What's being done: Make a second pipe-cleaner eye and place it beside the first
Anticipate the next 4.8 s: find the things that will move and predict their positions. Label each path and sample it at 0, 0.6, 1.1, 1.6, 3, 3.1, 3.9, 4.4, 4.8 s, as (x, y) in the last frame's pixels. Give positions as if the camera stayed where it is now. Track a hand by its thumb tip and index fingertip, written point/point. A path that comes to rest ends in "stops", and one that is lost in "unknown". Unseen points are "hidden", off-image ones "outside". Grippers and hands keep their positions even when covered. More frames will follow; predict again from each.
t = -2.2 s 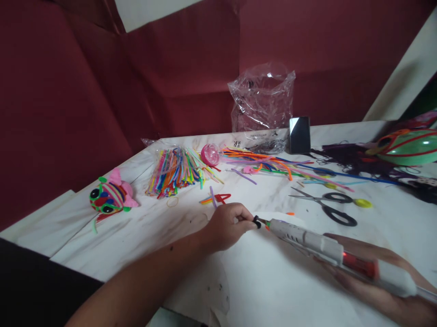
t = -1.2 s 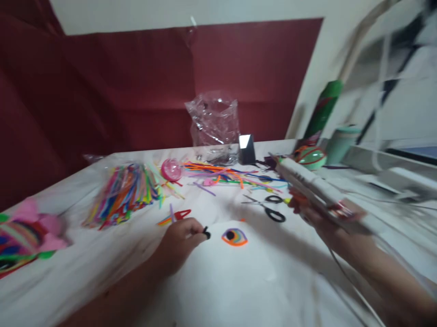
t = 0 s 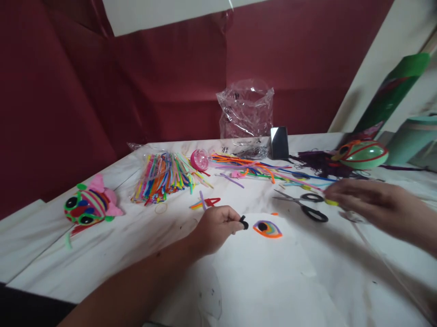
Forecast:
black pipe-cleaner coil: (244, 223) (250, 238) (250, 234) (245, 221) (236, 211) (238, 214) (251, 228) (250, 224) (248, 226)
left hand: (243, 227)/(238, 227) (250, 241)/(245, 240) (250, 237)/(244, 235) (244, 220)/(239, 225) (233, 209)/(230, 214) (237, 213)/(234, 217) (248, 226)/(243, 233) (247, 227)/(244, 228) (245, 225)/(240, 228)
right hand: (332, 197)/(326, 199) (253, 230)/(254, 235) (254, 228)/(255, 234) (253, 227)/(251, 234) (279, 185)/(282, 193) (269, 198)/(269, 201) (252, 231)/(255, 237) (252, 228)/(256, 235) (250, 228)/(251, 230)

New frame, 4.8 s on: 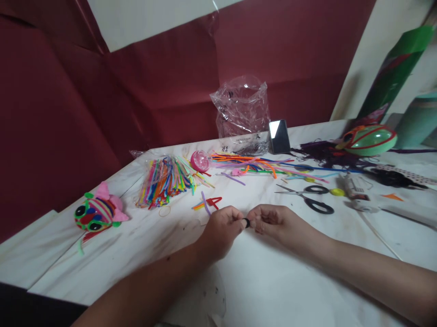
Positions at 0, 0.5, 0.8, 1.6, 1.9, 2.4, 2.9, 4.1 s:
black pipe-cleaner coil: (247, 223) (248, 223) (249, 222) (258, 209) (259, 207) (237, 228) (239, 227) (242, 226)
left hand: (245, 222)/(240, 225) (245, 225)/(242, 228) (247, 225)/(243, 227) (242, 215)/(240, 220) (226, 202)/(225, 205) (223, 203)/(223, 205) (225, 211)/(228, 216) (242, 227)/(244, 226)
right hand: (250, 224)/(252, 226) (252, 226)/(254, 231) (253, 225)/(253, 230) (261, 211)/(264, 213) (262, 205)/(266, 208) (245, 225)/(245, 227) (280, 204)/(280, 206) (286, 233)/(273, 215)

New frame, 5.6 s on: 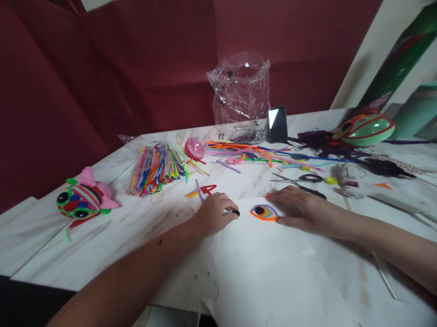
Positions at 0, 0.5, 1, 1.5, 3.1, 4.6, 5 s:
bent red pipe cleaner: (208, 189) (208, 189) (208, 189) (208, 189) (209, 190) (217, 167) (217, 167)
short lilac pipe cleaner: (199, 190) (199, 190) (199, 190) (199, 190) (208, 201) (212, 170) (216, 163)
left hand: (236, 215)/(239, 212) (220, 194)/(225, 189) (187, 175)/(191, 168) (184, 173)/(190, 170) (203, 193)/(207, 192) (203, 170)/(208, 170) (201, 173)/(204, 175)
right hand: (280, 221)/(265, 201) (282, 208)/(272, 197) (287, 197)/(282, 194) (288, 197)/(281, 195) (286, 202)/(280, 199) stops

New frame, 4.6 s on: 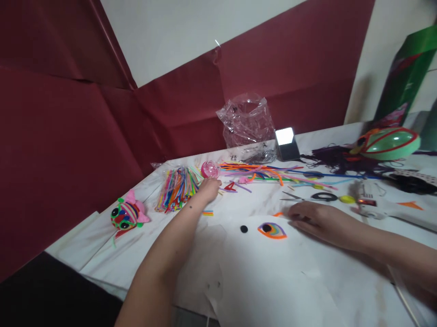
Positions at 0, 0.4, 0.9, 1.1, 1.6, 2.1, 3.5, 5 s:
short orange pipe-cleaner piece: (208, 214) (208, 214) (208, 214) (208, 214) (208, 214) (208, 214) (226, 215) (242, 215)
short lilac pipe cleaner: (224, 189) (227, 184) (218, 203) (219, 203) (215, 202) stops
left hand: (217, 189)/(222, 190) (216, 192)/(218, 194) (208, 213)/(211, 212) (209, 210)/(213, 212) (207, 205)/(210, 208) (209, 212)/(212, 217) (222, 215)/(224, 220) (238, 220)/(238, 226)

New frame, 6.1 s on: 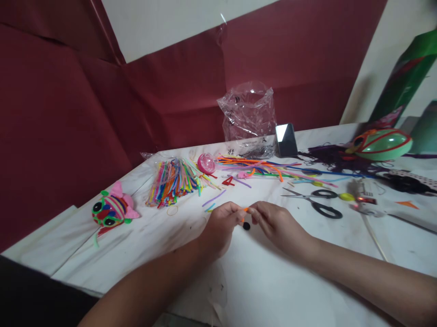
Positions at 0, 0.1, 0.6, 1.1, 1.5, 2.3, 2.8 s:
short orange pipe-cleaner piece: (246, 211) (246, 210) (244, 212) (245, 211) (245, 213) (239, 214) (238, 223)
left hand: (244, 214)/(241, 219) (244, 213)/(242, 219) (241, 213)/(239, 218) (248, 214)/(242, 221) (242, 208)/(241, 218) (240, 214)/(239, 220) (229, 223)/(238, 219)
right hand: (253, 210)/(252, 221) (253, 210)/(251, 222) (251, 213)/(249, 214) (252, 213)/(255, 222) (252, 213)/(254, 221) (251, 210)/(250, 217) (258, 201)/(256, 205)

